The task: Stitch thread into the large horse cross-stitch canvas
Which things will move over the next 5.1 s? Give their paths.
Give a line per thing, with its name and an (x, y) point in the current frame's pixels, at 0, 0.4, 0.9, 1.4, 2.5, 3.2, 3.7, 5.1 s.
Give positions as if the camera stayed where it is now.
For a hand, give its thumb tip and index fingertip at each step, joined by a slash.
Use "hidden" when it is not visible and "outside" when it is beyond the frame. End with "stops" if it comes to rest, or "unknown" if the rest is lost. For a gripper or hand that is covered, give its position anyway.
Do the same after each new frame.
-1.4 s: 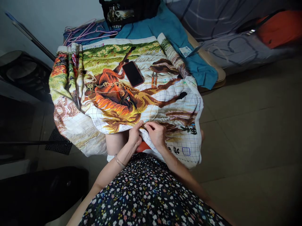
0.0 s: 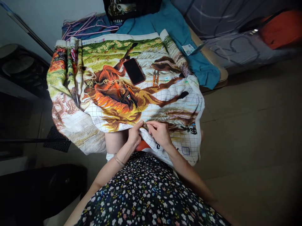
needle with yellow thread: (146, 124) (145, 123) (144, 124) (143, 124) (235, 101) (146, 123) (144, 123) (262, 101)
right hand: (148, 125)/(144, 124) (148, 124)/(144, 124) (146, 124)/(144, 126) (145, 125)/(143, 126) (278, 94)/(277, 102) (149, 124)/(144, 123) (146, 124)/(144, 126) (293, 101)/(284, 104)

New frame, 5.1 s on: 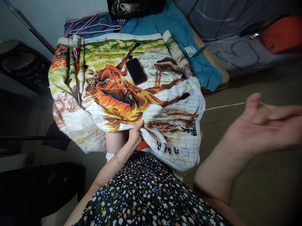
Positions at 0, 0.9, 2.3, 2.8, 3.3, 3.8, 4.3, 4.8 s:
needle with yellow thread: (264, 104) (146, 124) (143, 124) (148, 122) (164, 125) (146, 123) stops
right hand: (296, 105)/(287, 107) (148, 125)/(144, 126) (145, 124)/(144, 126) (158, 113)/(156, 115) (171, 116)/(170, 118) (149, 124)/(144, 123) stops

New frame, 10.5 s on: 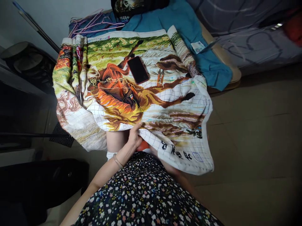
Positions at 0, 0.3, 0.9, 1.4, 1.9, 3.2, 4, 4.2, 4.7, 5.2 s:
needle with yellow thread: hidden hidden (258, 100) (148, 122) (148, 122) (145, 123) (144, 124) (144, 124) (144, 124) (145, 118)

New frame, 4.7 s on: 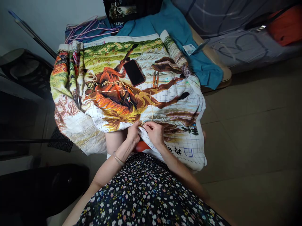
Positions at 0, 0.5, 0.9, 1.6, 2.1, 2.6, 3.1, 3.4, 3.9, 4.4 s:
needle with yellow thread: (143, 125) (143, 119) (265, 95) (146, 124) (145, 124) (143, 126) (143, 125) (143, 126) (143, 125) (145, 122)
right hand: (144, 125)/(143, 126) (143, 121)/(142, 120) (267, 88)/(257, 99) (148, 125)/(144, 124) (146, 125)/(144, 126) (144, 125)/(144, 128) (144, 125)/(143, 127) (144, 125)/(143, 127) (144, 125)/(143, 127) (145, 123)/(147, 120)

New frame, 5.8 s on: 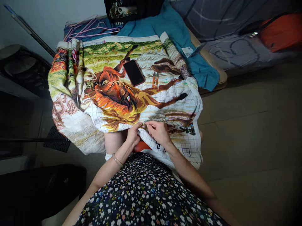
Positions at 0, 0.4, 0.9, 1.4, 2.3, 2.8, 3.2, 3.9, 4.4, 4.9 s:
needle with yellow thread: (145, 124) (144, 124) (143, 125) (142, 125) (233, 99) (147, 124) (146, 124) (143, 125) (142, 125) (144, 120)
right hand: (148, 125)/(143, 125) (147, 125)/(144, 126) (143, 125)/(143, 127) (143, 125)/(143, 126) (237, 95)/(230, 103) (148, 125)/(145, 125) (148, 124)/(144, 124) (143, 125)/(143, 128) (143, 125)/(143, 126) (145, 120)/(143, 118)

